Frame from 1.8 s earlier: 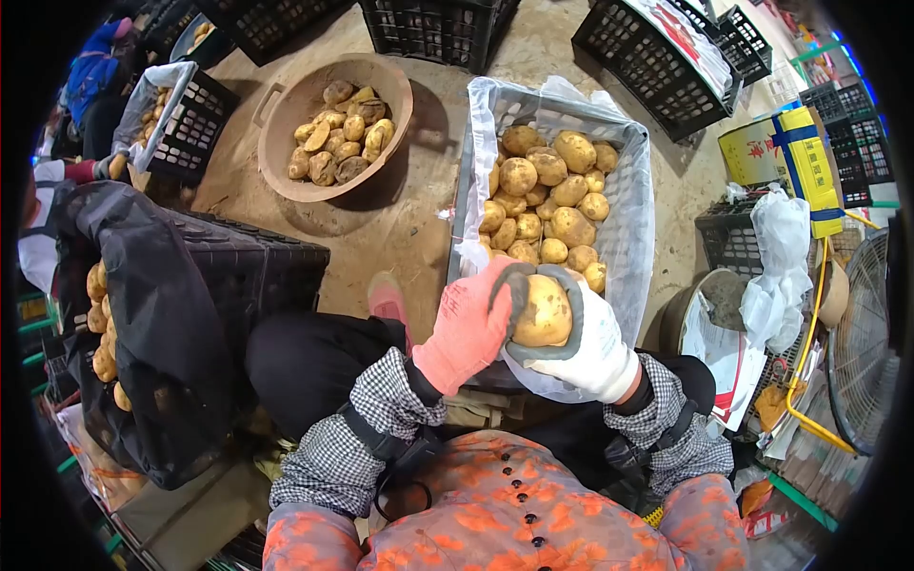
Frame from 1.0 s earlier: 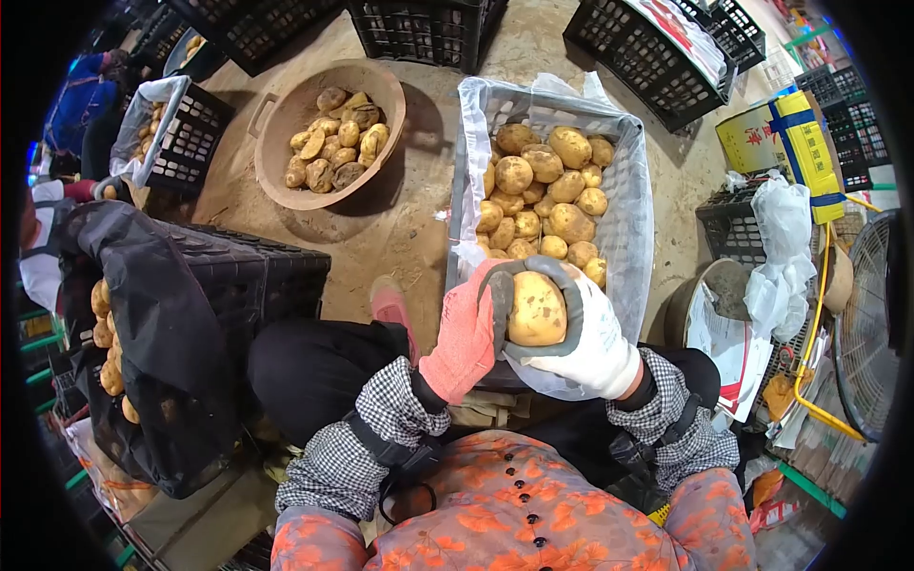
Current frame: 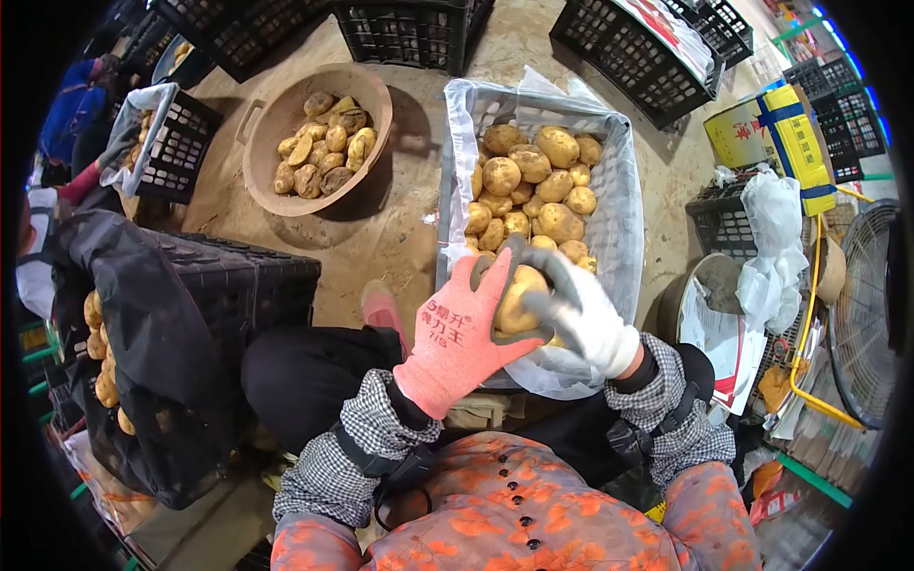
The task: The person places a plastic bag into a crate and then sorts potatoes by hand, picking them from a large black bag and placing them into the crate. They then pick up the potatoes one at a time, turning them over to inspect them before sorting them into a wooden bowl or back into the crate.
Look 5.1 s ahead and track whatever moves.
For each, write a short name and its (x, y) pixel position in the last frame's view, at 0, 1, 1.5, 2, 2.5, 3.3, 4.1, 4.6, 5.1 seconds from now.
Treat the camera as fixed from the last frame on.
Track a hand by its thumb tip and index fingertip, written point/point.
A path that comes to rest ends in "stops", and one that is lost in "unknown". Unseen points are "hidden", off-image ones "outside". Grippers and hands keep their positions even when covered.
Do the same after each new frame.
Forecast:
yellow potato: (520, 300) (310, 273) hidden hidden hidden hidden hidden hidden hidden
dirt-patched yellow potato: hidden hidden (514, 280) (521, 301) (524, 308) (506, 301) (521, 294) (527, 291) (518, 306)
left hand: (528, 342)/(501, 247) (269, 312)/(279, 259) (432, 283)/(419, 238) (534, 346)/(498, 254) (537, 344)/(524, 270) (517, 354)/(513, 269) (498, 255)/(514, 233) (501, 275)/(509, 230) (465, 283)/(485, 246)
right hand: (525, 306)/(523, 267) (589, 213)/(575, 210) (515, 278)/(523, 263) (548, 305)/(546, 267) (520, 328)/(525, 276) (536, 288)/(528, 260) (496, 339)/(528, 241) (513, 350)/(535, 234) (514, 361)/(520, 250)

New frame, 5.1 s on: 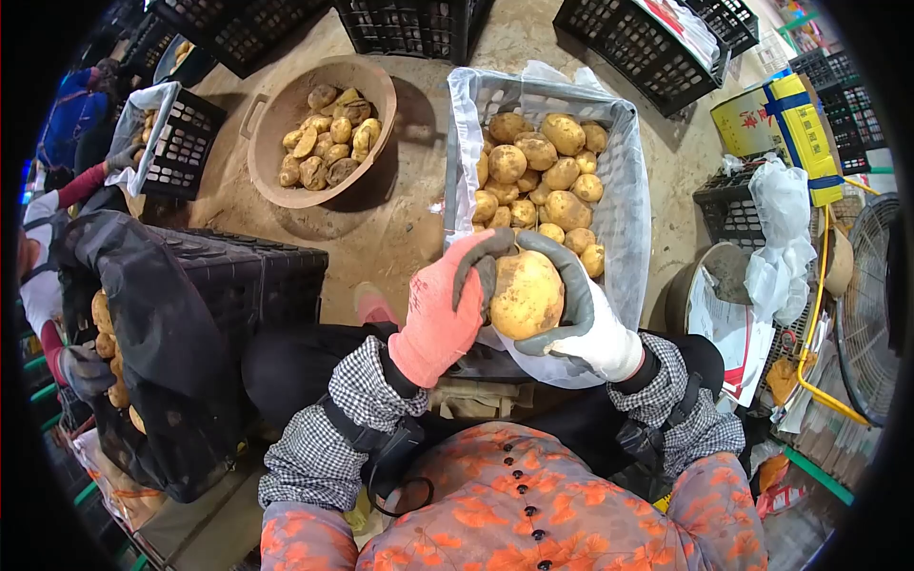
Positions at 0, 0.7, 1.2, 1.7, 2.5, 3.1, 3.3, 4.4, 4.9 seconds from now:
dirt-patched yellow potato: (526, 294) (391, 232) (106, 361) hidden hidden hidden hidden hidden hidden
yellow potato: hidden (501, 291) (491, 285) (511, 311) (98, 360) hidden hidden hidden hidden
yellow potato: hidden (562, 297) hidden hidden (557, 296) (533, 307) (523, 300) hidden hidden
left hand: (472, 271)/(492, 234) (334, 243)/(375, 207) (336, 252)/(342, 198) (508, 284)/(519, 256) (102, 413)/(89, 319) (536, 343)/(517, 268) (531, 301)/(528, 251) (454, 255)/(462, 231) (504, 293)/(518, 255)
right hand: (522, 349)/(527, 238) (594, 226)/(575, 211) (497, 286)/(498, 273) (541, 312)/(500, 298) (564, 305)/(555, 285) (549, 296)/(546, 266) (576, 273)/(569, 255) (543, 276)/(526, 275) (570, 264)/(576, 210)

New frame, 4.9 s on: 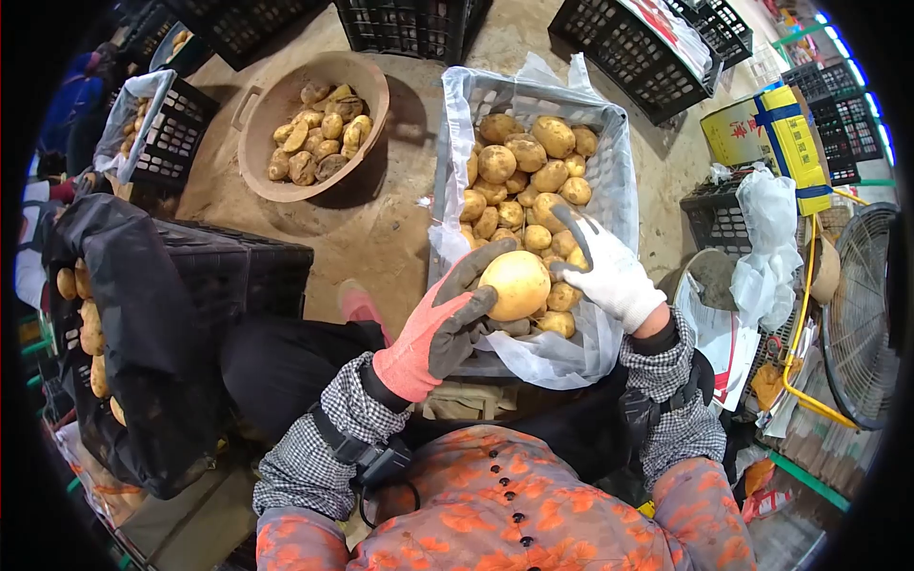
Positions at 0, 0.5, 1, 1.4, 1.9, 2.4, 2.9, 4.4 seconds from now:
smooth oval yellow potato: (514, 285) (481, 309) (86, 359) hidden hidden hidden hidden hidden
pale yellow potato: (576, 263) (576, 263) (576, 263) (547, 260) (542, 307) (505, 295) (459, 266) hidden
left hand: (494, 285)/(508, 249) (441, 269)/(493, 287) (79, 388)/(65, 301) (192, 261)/(223, 205) (506, 278)/(543, 279) (474, 277)/(507, 270) (403, 248)/(462, 239) (505, 289)/(507, 258)
right hand: (559, 262)/(566, 208) (554, 219)/(536, 225) (574, 257)/(561, 220) (552, 276)/(550, 232) (559, 283)/(555, 266) (541, 285)/(524, 258) (568, 224)/(549, 217) (520, 356)/(519, 256)

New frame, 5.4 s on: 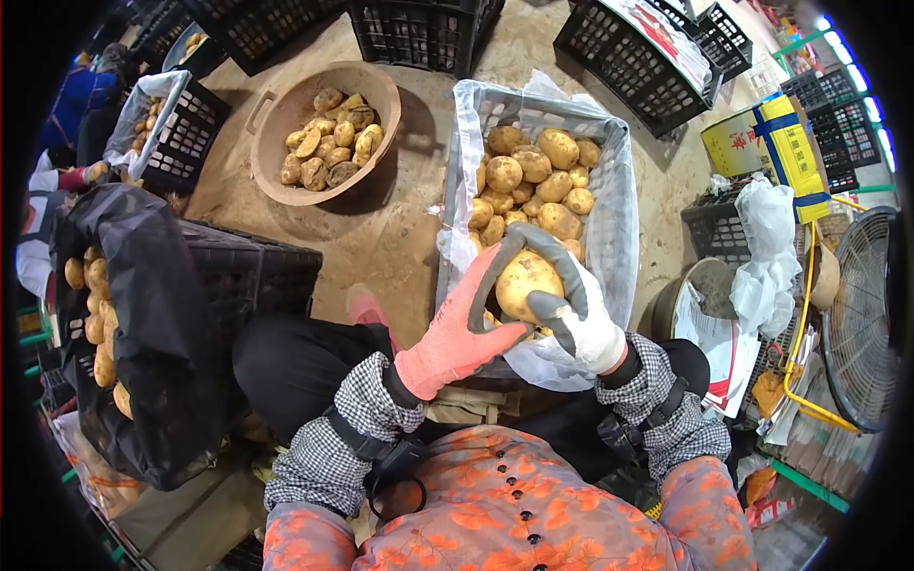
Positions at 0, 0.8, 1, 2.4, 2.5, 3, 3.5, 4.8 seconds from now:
round yellow potato: (528, 285) (74, 370) hidden hidden hidden hidden hidden hidden
large oblong potato: (558, 220) (558, 220) hidden (538, 263) (532, 259) (510, 269) (510, 274) (518, 287)
left hand: (520, 327)/(508, 247) (94, 395)/(93, 287) (305, 281)/(303, 241) (521, 287)/(504, 225) (516, 303)/(490, 212) (500, 303)/(470, 227) (442, 262)/(462, 228) (504, 319)/(479, 240)
right hand: (530, 305)/(524, 237) (574, 211)/(573, 194) (544, 236)/(544, 209) (550, 321)/(570, 231) (552, 317)/(562, 226) (525, 328)/(542, 239) (519, 332)/(538, 244) (560, 278)/(524, 264)

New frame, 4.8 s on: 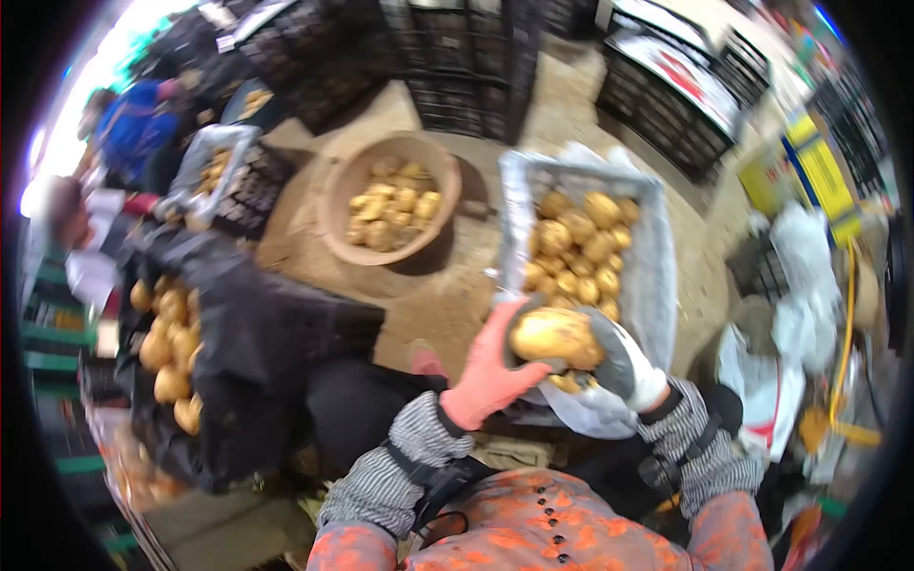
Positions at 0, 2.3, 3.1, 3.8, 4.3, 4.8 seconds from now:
large oblong potato: (557, 338) (188, 500) hidden hidden hidden hidden
brown-blotched yellow potato: hidden hidden hidden hidden (575, 325) (588, 310)
left hand: (546, 366)/(525, 299) (192, 507)/(183, 499) (124, 429)/(115, 396) (512, 263)/(517, 238) (585, 342)/(564, 287) (577, 318)/(566, 272)
right hand: (593, 329)/(563, 319) (623, 361)/(623, 353) (560, 384)/(572, 378) (539, 239)/(541, 225) (560, 373)/(579, 292) (566, 356)/(596, 271)

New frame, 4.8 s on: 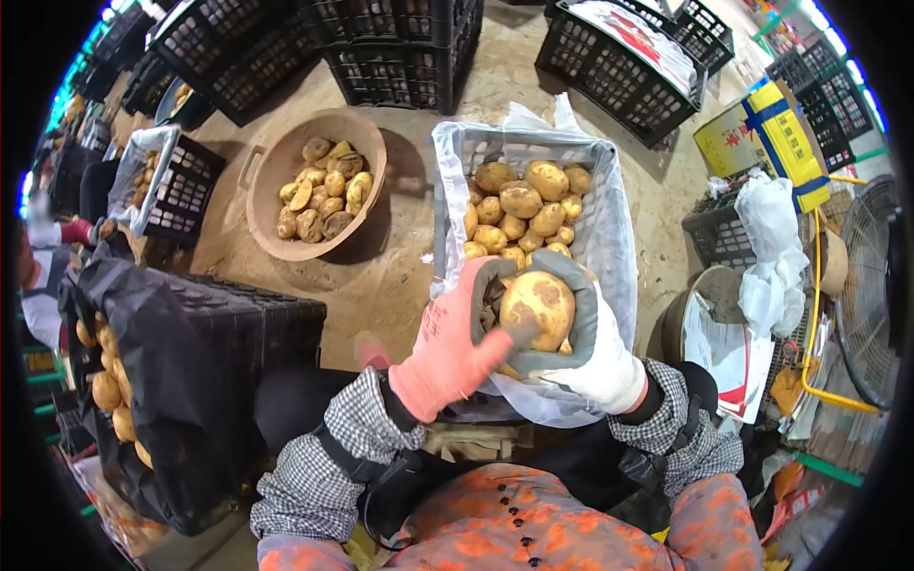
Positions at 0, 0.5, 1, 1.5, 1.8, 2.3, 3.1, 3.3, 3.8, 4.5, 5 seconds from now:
brown-blotched yellow potato: (537, 311) (523, 316) (517, 326) (510, 328) (509, 314) (516, 304) (501, 308) (489, 344) (88, 417) hidden hidden
left hand: (525, 324)/(508, 266) (473, 290)/(482, 267) (533, 364)/(510, 289) (526, 360)/(501, 294) (513, 352)/(493, 268) (505, 351)/(491, 271) (509, 356)/(492, 278) (495, 382)/(478, 303) (84, 440)/(85, 405) (113, 341)/(94, 334) (84, 269)/(78, 257)
right hand: (514, 367)/(544, 262) (504, 371)/(529, 268) (511, 327)/(509, 279) (507, 328)/(502, 283) (510, 326)/(502, 277) (506, 341)/(514, 260) (531, 301)/(513, 286) (515, 316)/(500, 293) (524, 282)/(521, 278) (510, 283)/(507, 282) (529, 266)/(527, 268)

